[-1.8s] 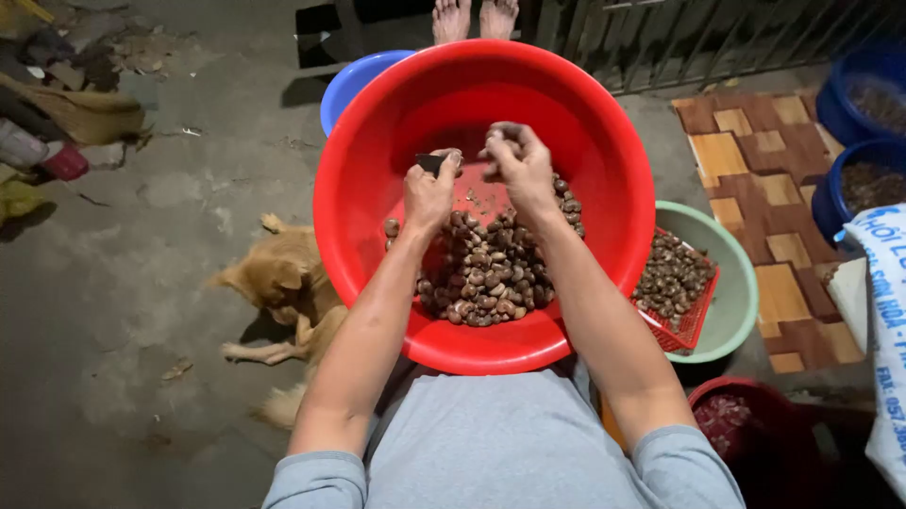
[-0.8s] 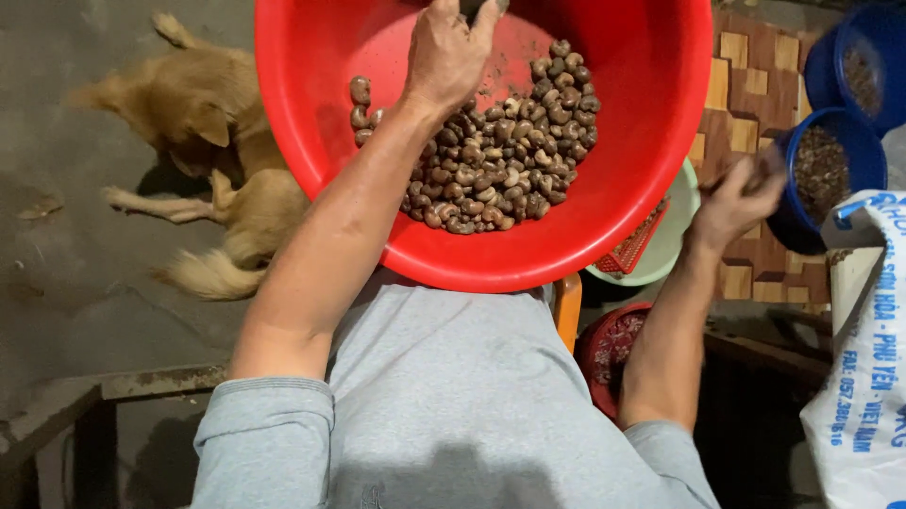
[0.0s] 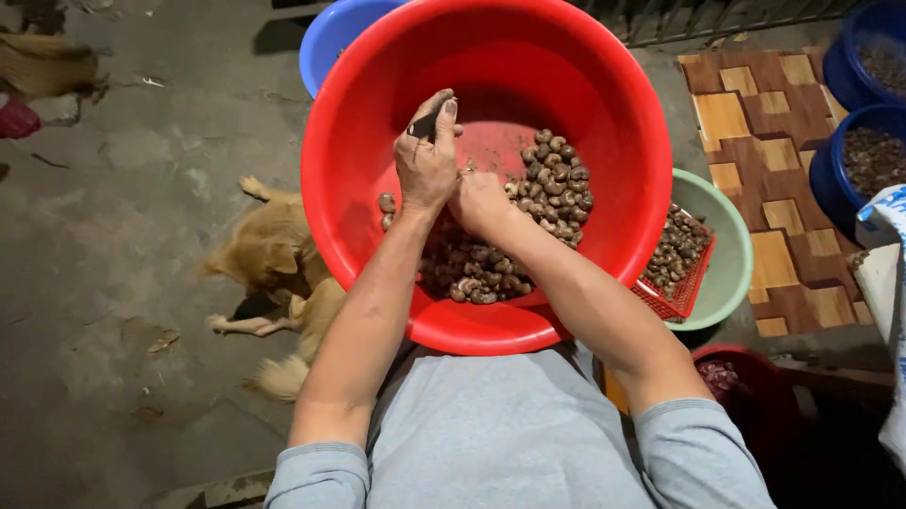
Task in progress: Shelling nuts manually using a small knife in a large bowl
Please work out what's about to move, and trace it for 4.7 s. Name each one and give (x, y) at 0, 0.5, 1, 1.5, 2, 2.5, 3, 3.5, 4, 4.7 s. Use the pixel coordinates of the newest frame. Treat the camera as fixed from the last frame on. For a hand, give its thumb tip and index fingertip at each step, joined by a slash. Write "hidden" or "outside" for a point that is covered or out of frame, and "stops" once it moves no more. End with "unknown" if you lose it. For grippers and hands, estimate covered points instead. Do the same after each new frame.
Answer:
small black knife: (426, 123) (426, 135) (400, 131) (395, 123) (392, 123) (394, 121) (397, 124) (401, 126) (391, 124) (407, 126)
handful of cashew nuts: hidden (477, 134) (446, 131) (447, 127) (452, 132) (455, 130) (459, 132) (461, 133) (480, 118) (727, 148)
left hand: (449, 106)/(449, 93) (460, 119)/(466, 111) (436, 116)/(443, 109) (436, 111)/(442, 109) (432, 112)/(438, 111) (433, 113)/(437, 111) (436, 117)/(441, 116) (441, 121)/(444, 121) (431, 118)/(433, 117) (446, 123)/(453, 124)
right hand: (447, 189)/(457, 197) (473, 128)/(470, 116) (447, 122)/(444, 106) (443, 117)/(439, 108) (445, 125)/(441, 116) (443, 131)/(443, 119) (449, 134)/(449, 124) (454, 138)/(452, 130) (470, 125)/(476, 112) (728, 132)/(740, 117)

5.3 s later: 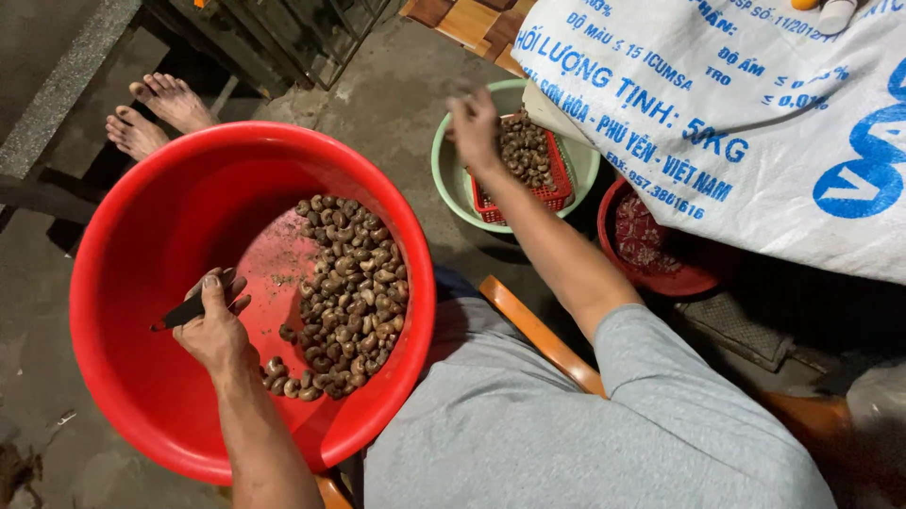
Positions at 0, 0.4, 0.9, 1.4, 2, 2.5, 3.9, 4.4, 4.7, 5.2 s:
handful of cashew nuts: hidden hidden hidden (259, 260) (254, 259) (251, 262) (242, 261) (245, 261) (244, 267) (244, 242)
right hand: (450, 100)/(456, 82) (261, 244)/(251, 241) (305, 310)/(310, 308) (262, 286)/(262, 275) (240, 269)/(245, 259) (237, 280)/(242, 264) (229, 280)/(242, 269) (230, 274)/(240, 270) (230, 263)/(229, 264) (232, 256)/(231, 244)

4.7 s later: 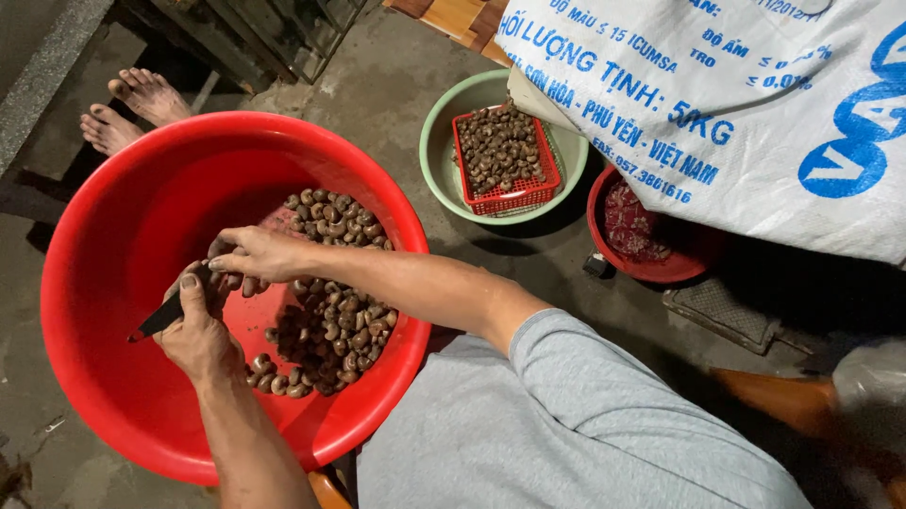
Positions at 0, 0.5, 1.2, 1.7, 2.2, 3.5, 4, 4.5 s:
small black knife: (159, 318) (168, 311) (162, 303) (174, 304) (174, 296) (168, 315) stops
handful of cashew nuts: (229, 266) (229, 240) hidden hidden hidden hidden hidden hidden
right hand: (214, 263)/(214, 263) (216, 255)/(214, 243) (429, 111)/(436, 105) (282, 172)/(274, 168) (325, 258)/(327, 259) (209, 264)/(222, 256) (217, 265)/(219, 259) (220, 272)/(220, 266)

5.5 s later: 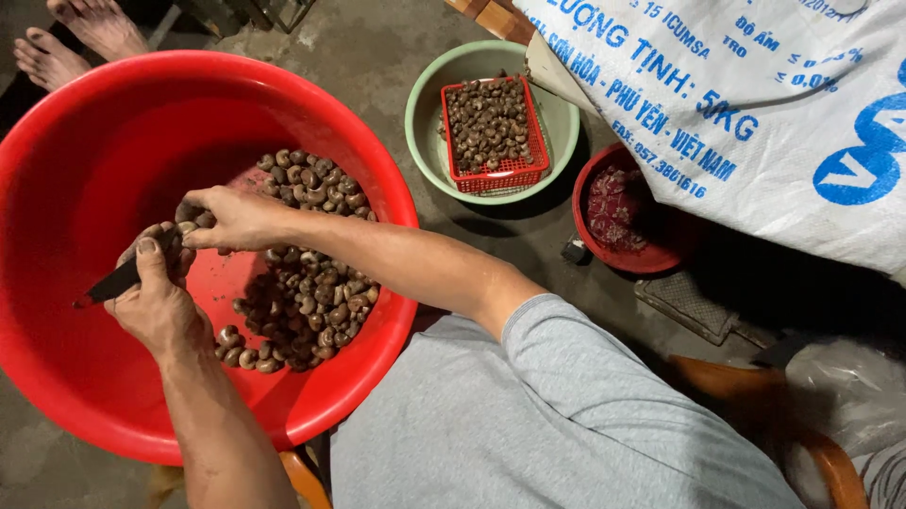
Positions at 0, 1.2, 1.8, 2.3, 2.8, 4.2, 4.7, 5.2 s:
small black knife: (113, 283) (118, 277) (111, 281) (118, 277) (116, 280) (126, 271) (127, 268) (131, 264)
handful of cashew nuts: (195, 223) (203, 225) (221, 84) (454, 100) hidden hidden hidden hidden
handful of cashew nuts: hidden hidden hidden hidden hidden hidden (205, 236) (201, 207)
left hand: (146, 241)/(157, 231) (154, 237)/(166, 225) (142, 237)/(152, 227) (151, 236)/(162, 225) (145, 240)/(152, 228) (153, 237)/(162, 225) (151, 236)/(159, 221) (160, 229)/(167, 216)
right hand: (187, 242)/(182, 232) (187, 223)/(188, 227) (197, 105)/(186, 83) (441, 101)/(444, 89) (228, 136)/(211, 119) (268, 307)/(251, 302) (230, 245)/(197, 239) (191, 216)/(181, 205)

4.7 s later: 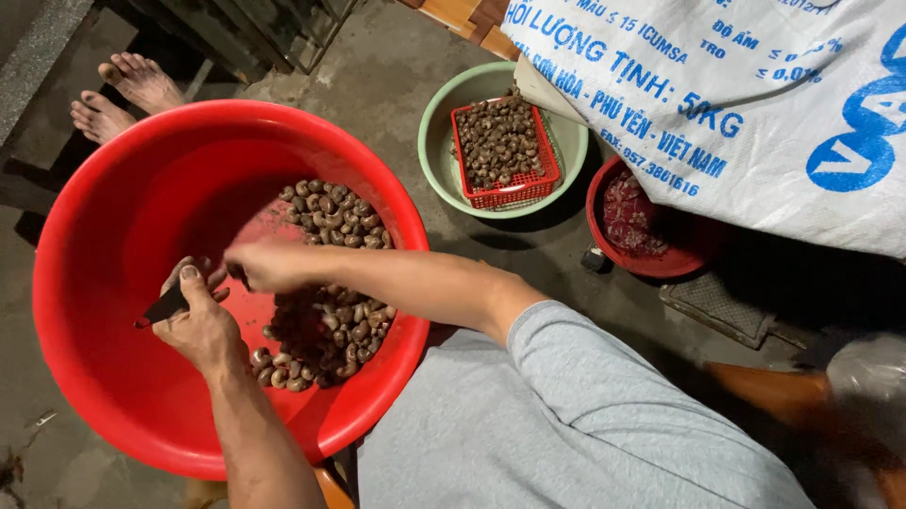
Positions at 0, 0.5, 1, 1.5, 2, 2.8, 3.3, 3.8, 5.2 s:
small black knife: (166, 304) (169, 300) (166, 301) (164, 303) (162, 304) (166, 301) (165, 291) hidden (192, 265)
handful of cashew nuts: (235, 270) (230, 244) (233, 251) (234, 257) (231, 249) (228, 246) (230, 233) hidden hidden
left hand: (186, 273)/(193, 260) (194, 267)/(200, 255) (191, 269)/(197, 255) (190, 270)/(198, 257) (184, 269)/(193, 258) (192, 265)/(198, 252) (182, 260)/(192, 245) (175, 267)/(208, 258) (202, 243)/(200, 232)
right hand: (257, 277)/(228, 274) (221, 253)/(213, 243) (220, 250)/(213, 250) (218, 255)/(216, 255) (217, 254)/(214, 248) (213, 239)/(207, 239) (217, 230)/(215, 230) unknown

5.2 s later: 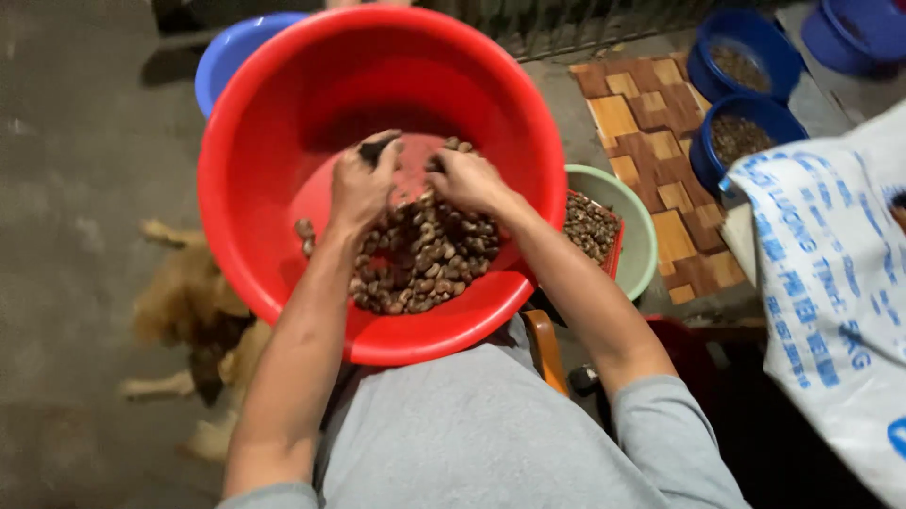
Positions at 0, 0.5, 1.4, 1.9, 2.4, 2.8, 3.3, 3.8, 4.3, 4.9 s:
small black knife: (372, 150) (347, 155) (333, 156) (339, 156) (339, 155) (336, 155) (350, 153) (351, 152) (348, 151) (362, 155)
handful of cashew nuts: (436, 167) (392, 156) (389, 156) (391, 158) (399, 156) (398, 155) (399, 160) (426, 133) (624, 159) hidden
left hand: (396, 143)/(399, 133) (381, 144)/(382, 136) (377, 143)/(379, 141) (383, 146)/(387, 144) (380, 148)/(387, 145) (379, 146)/(388, 144) (388, 144)/(392, 138) (386, 141)/(390, 134) (384, 146)/(390, 142) (400, 155)/(402, 150)
right hand: (429, 175)/(434, 164) (387, 155)/(382, 140) (377, 154)/(373, 141) (378, 157)/(375, 144) (385, 164)/(387, 153) (395, 161)/(388, 157) (398, 143)/(388, 137) (423, 113)/(416, 115) (615, 143)/(613, 139) (602, 158)/(614, 138)

